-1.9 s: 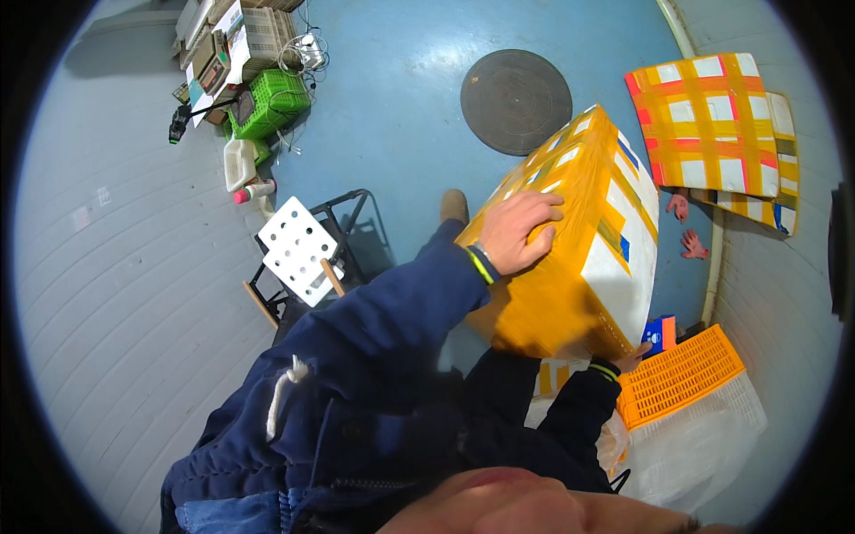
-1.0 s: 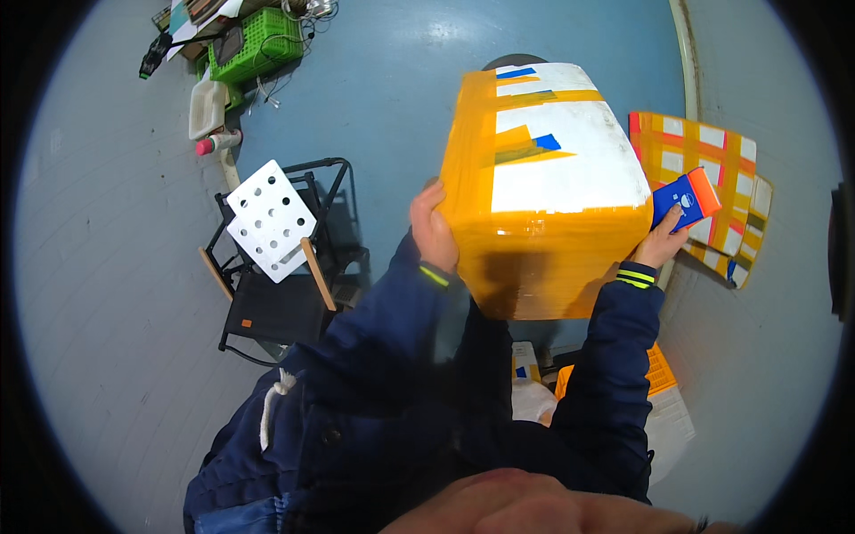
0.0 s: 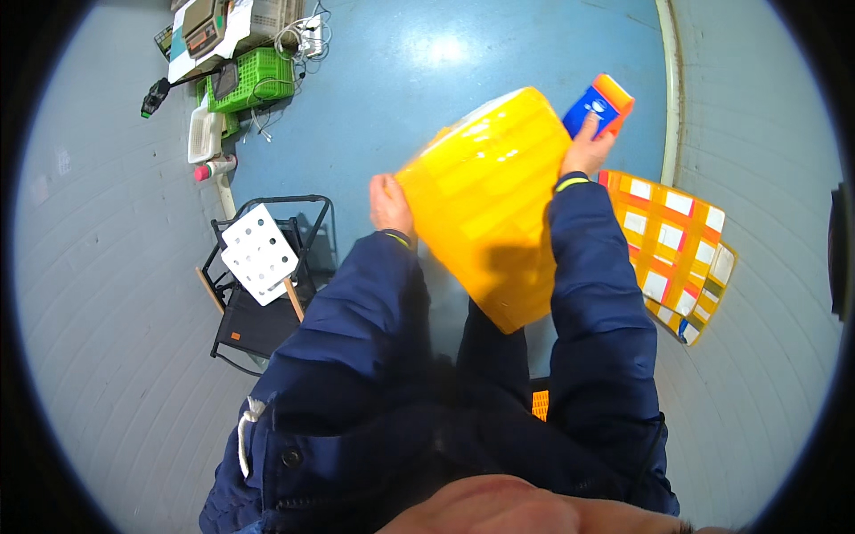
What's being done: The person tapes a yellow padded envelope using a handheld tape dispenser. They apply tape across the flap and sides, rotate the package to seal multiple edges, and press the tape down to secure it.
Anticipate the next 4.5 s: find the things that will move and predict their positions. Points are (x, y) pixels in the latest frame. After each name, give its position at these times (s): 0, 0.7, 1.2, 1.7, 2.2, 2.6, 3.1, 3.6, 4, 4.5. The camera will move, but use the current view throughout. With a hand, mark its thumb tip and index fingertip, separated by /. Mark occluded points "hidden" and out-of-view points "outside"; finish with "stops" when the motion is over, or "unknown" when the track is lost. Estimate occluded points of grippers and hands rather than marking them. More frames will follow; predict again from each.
foam box wrapped in yellow tape: (492, 200) (491, 208) (485, 188) (485, 188) (485, 188) (483, 208) (513, 219) (526, 234) (518, 224) (495, 168)
blue and orange tape dispenser with tape roll: (597, 111) (612, 302) (562, 328) (577, 336) (592, 329) (596, 272) (580, 282) (480, 326) (490, 320) (566, 294)
left hand: (391, 179)/(391, 180) (502, 265)/(507, 226) (554, 342)/(559, 304) (590, 313)/(562, 303) (598, 266)/(586, 264) (577, 199)/(568, 179) (600, 232)/(598, 225) (620, 232)/(628, 220) (610, 224)/(613, 221) (615, 122)/(622, 111)
right hand: (593, 116)/(608, 120) (644, 299)/(633, 273) (562, 339)/(569, 314) (575, 351)/(599, 344) (584, 343)/(609, 329) (600, 275)/(615, 259) (577, 296)/(598, 283) (471, 338)/(500, 333) (480, 332)/(508, 329) (560, 307)/(581, 307)

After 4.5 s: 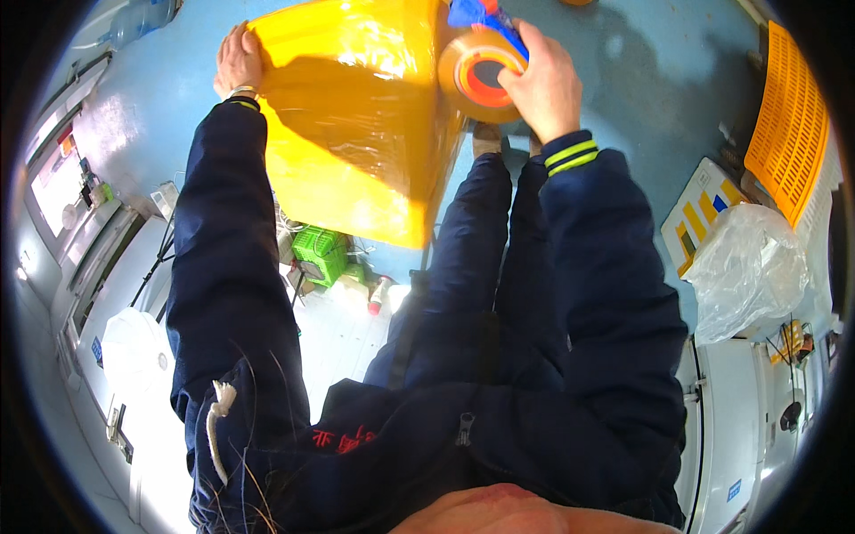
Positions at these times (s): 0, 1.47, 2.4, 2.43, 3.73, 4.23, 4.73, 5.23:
foam box wrapped in yellow tape: (354, 113) (345, 109) (382, 117) (375, 113) (387, 107) (352, 111) (357, 119) (352, 120)
blue and orange tape dispenser with tape roll: (481, 57) (497, 134) (584, 148) (583, 142) (589, 142) (562, 158) (581, 162) (555, 127)
left hand: (247, 35)/(244, 22) (273, 208)/(274, 211) (279, 3)/outside (261, 18)/(255, 15) outside (281, 208)/(288, 217) (484, 59)/(476, 30) (226, 155)/(240, 160)
right hand: (514, 66)/(520, 27) (524, 141)/(528, 98) (607, 160)/(607, 120) (604, 155)/(605, 116) (609, 156)/(608, 116) (581, 170)/(579, 133) (596, 174)/(599, 137) (576, 137)/(572, 100)

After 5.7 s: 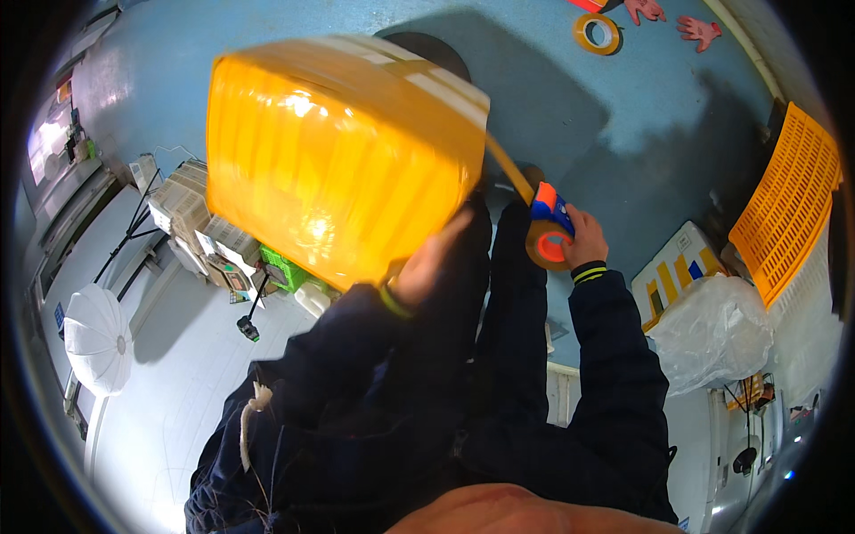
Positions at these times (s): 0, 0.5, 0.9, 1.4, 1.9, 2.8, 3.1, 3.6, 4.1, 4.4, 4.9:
foam box wrapped in yellow tape: (345, 154) (357, 137) (323, 126) (383, 151) (336, 130) (356, 136) (334, 127) (334, 139) (343, 136) (319, 135) (381, 129)
blue and orange tape dispenser with tape roll: (549, 228) (571, 179) (541, 223) (571, 203) (547, 195) (555, 161) (539, 195) (544, 183) (536, 174) (538, 189) (549, 167)
left hand: (430, 237)/(457, 214) (225, 40)/(233, 52) (268, 242)/(290, 237) (426, 27)/(433, 15) (222, 200)/(227, 201) (202, 71)/(215, 74) (250, 234)/(261, 228) (501, 130)/(509, 94) (186, 126)/(200, 132) (270, 249)/(287, 249) (476, 86)/(482, 65)
right hand: (568, 238)/(572, 205) (584, 197)/(591, 161) (557, 234)/(563, 200) (583, 217)/(591, 183) (561, 208)/(568, 175) (570, 173)/(575, 140) (553, 205)/(558, 174) (556, 192)/(564, 161) (553, 184)/(557, 153) (554, 198)/(557, 169) (562, 177)/(568, 149)

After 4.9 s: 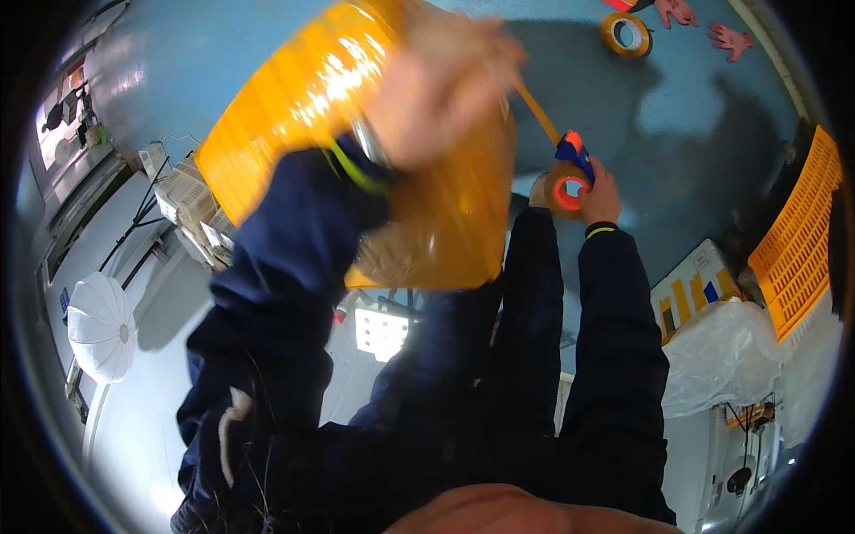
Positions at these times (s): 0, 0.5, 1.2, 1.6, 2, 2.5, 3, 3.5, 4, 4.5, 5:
foam box wrapped in yellow tape: (374, 140) (337, 141) (359, 158) (361, 149) (331, 119) (387, 137) (355, 141) (318, 116) (393, 131) (461, 101) (463, 90)
blue and orange tape dispenser with tape roll: (569, 176) (561, 177) (560, 172) (569, 132) (569, 183) (555, 162) (570, 138) (570, 166) (552, 163) (545, 146) (538, 154)
left hand: (491, 91)/(499, 64) (175, 145)/(197, 144) (486, 227)/(504, 176) (208, 29)/(223, 28) (206, 211)/(220, 205) (462, 289)/(479, 241) (199, 30)/(210, 31) (218, 228)/(236, 222) (443, 291)/(468, 247) (503, 110)/(488, 115) (467, 78)/(456, 91)
right hand: (582, 188)/(591, 158) (572, 186)/(579, 156) (570, 183)/(578, 152) (584, 141)/(587, 113) (575, 192)/(581, 164) (562, 172)/(565, 145) (578, 148)/(581, 122) (573, 175)/(577, 149) (558, 172)/(561, 146) (551, 151)/(544, 132) (540, 171)/(540, 144)

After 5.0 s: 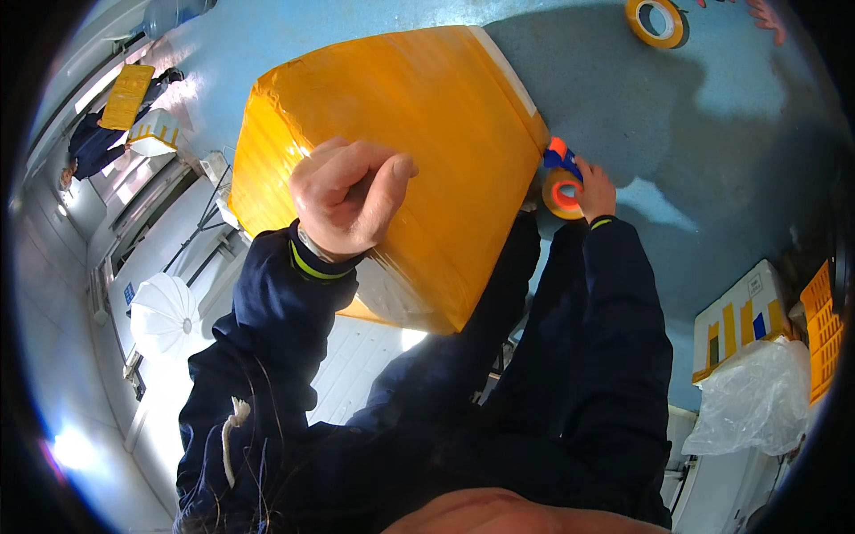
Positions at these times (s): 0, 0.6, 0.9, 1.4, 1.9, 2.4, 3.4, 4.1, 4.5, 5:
foam box wrapped in yellow tape: (398, 167) (403, 158) (413, 165) (383, 145) (351, 171) (336, 171) (338, 210) (305, 175) (327, 182) (337, 183)
blue and orange tape dispenser with tape roll: (562, 180) (567, 173) (554, 205) (645, 161) (675, 177) stops
left hand: (395, 157)/(397, 166) (449, 211)/(435, 207) (440, 192)/(426, 194) (419, 183)/(414, 186) (433, 226)/(397, 223) (449, 222)/(415, 225) (255, 184)/(231, 194) (272, 190)/(238, 161) (277, 193)/(260, 156) (215, 183)/(204, 165)
right hand: (580, 188)/(578, 158) (564, 157)/(560, 153) (528, 192)/(524, 180) (652, 160)/(656, 142) (493, 83)/(489, 78) (508, 178)/(492, 157) (520, 153)/(520, 140) (421, 119)/(425, 106) (471, 148)/(459, 155) (566, 137)/(563, 135)

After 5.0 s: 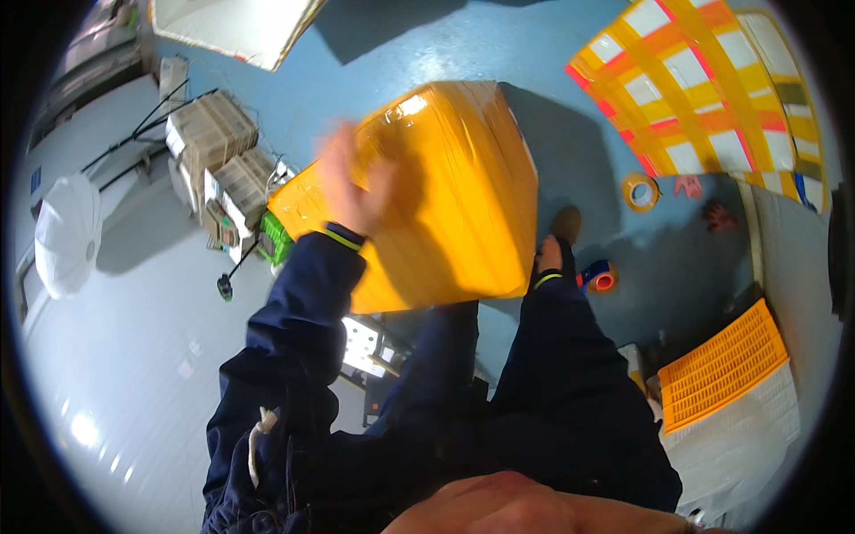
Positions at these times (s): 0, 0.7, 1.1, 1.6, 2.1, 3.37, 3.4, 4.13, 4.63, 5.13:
foam box wrapped in yellow tape: (421, 200) (438, 181) (429, 184) (438, 193) (439, 175) (448, 215) (459, 217) (557, 219) (544, 234) (450, 192)
left hand: (404, 172)/(400, 146) (378, 133)/(383, 126) (386, 137)/(388, 128) (396, 100)/(378, 68) (430, 114)/(424, 99) (351, 193)/(360, 195) (359, 197)/(366, 198) (429, 161)/(419, 164) (416, 133)/(424, 143) (275, 192)/(291, 177)
right hand: (556, 233)/(551, 228) (519, 109)/(523, 106) (528, 148)/(529, 136) (537, 202)/(538, 199) (527, 122)/(512, 120) (536, 269)/(535, 257) (546, 271)/(544, 260) (680, 257)/(663, 252) (660, 290)/(651, 272) (532, 127)/(541, 116)

